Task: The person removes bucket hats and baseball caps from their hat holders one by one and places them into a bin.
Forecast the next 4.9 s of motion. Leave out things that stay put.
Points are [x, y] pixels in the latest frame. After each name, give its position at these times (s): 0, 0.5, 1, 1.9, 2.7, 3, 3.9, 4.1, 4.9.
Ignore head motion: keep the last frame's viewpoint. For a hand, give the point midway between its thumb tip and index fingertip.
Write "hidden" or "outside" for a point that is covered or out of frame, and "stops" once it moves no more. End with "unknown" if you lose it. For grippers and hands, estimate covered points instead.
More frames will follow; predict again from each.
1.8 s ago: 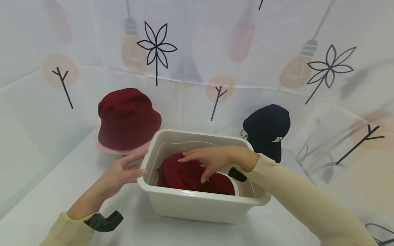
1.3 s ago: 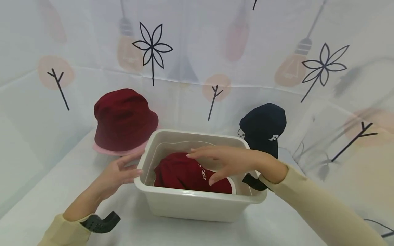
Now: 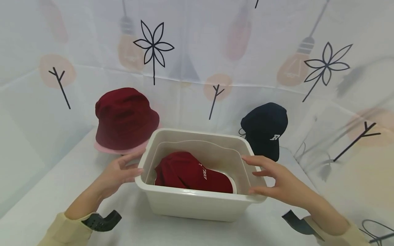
right hand: [253, 177] [266, 173] [274, 167] [280, 157] [283, 143] [285, 139] [288, 127] [287, 125] [282, 129]

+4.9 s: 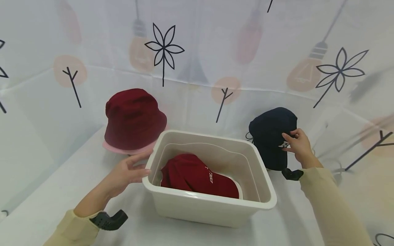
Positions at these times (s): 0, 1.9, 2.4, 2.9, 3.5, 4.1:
navy baseball cap: [272, 133] [301, 120] [313, 118] [306, 117] [294, 117] [268, 122]
right hand: [291, 135] [328, 117] [344, 116] [343, 118] [333, 124] [308, 127]

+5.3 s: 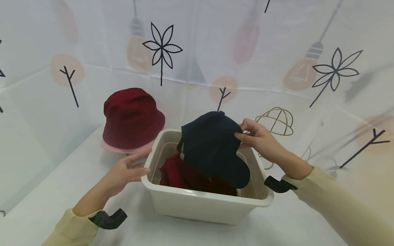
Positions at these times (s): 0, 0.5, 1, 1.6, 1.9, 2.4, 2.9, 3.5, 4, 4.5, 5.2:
navy baseball cap: [211, 145] [201, 157] [193, 160] [188, 170] [188, 174] [187, 177] [190, 175] [196, 173] stops
right hand: [244, 137] [231, 146] [216, 151] [192, 150] [185, 163] [192, 179] [196, 172] [208, 157] [222, 158] [241, 168] [267, 172]

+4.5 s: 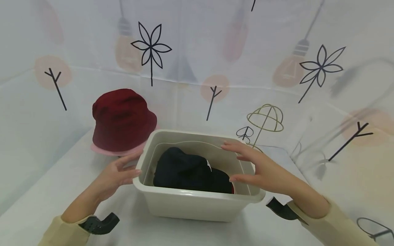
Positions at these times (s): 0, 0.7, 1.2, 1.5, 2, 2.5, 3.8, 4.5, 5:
left hand: [146, 161] [147, 161] [146, 161] [146, 161] [146, 161] [133, 155] [115, 134] [110, 116] [112, 109]
right hand: [232, 165] [257, 168] [260, 158] stops

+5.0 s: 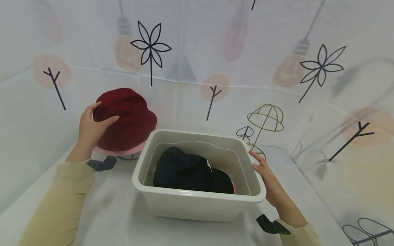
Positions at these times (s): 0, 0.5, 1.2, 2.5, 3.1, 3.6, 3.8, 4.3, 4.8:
dark red bucket hat: [124, 120] [125, 120] [125, 115] [136, 99] [165, 112] [184, 128] [191, 133] [200, 146] [204, 157]
left hand: [112, 108] [113, 110] [110, 98] [116, 70] [149, 75] [173, 89] [181, 94] [202, 111] [210, 136]

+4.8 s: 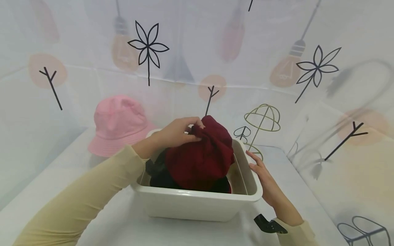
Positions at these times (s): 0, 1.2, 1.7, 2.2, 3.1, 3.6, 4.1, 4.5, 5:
dark red bucket hat: [201, 156] [205, 173] [205, 173] [200, 172] stops
left hand: [207, 136] [197, 176] [201, 172] [199, 153] [168, 133] [138, 135] [118, 133] [106, 124] [105, 117]

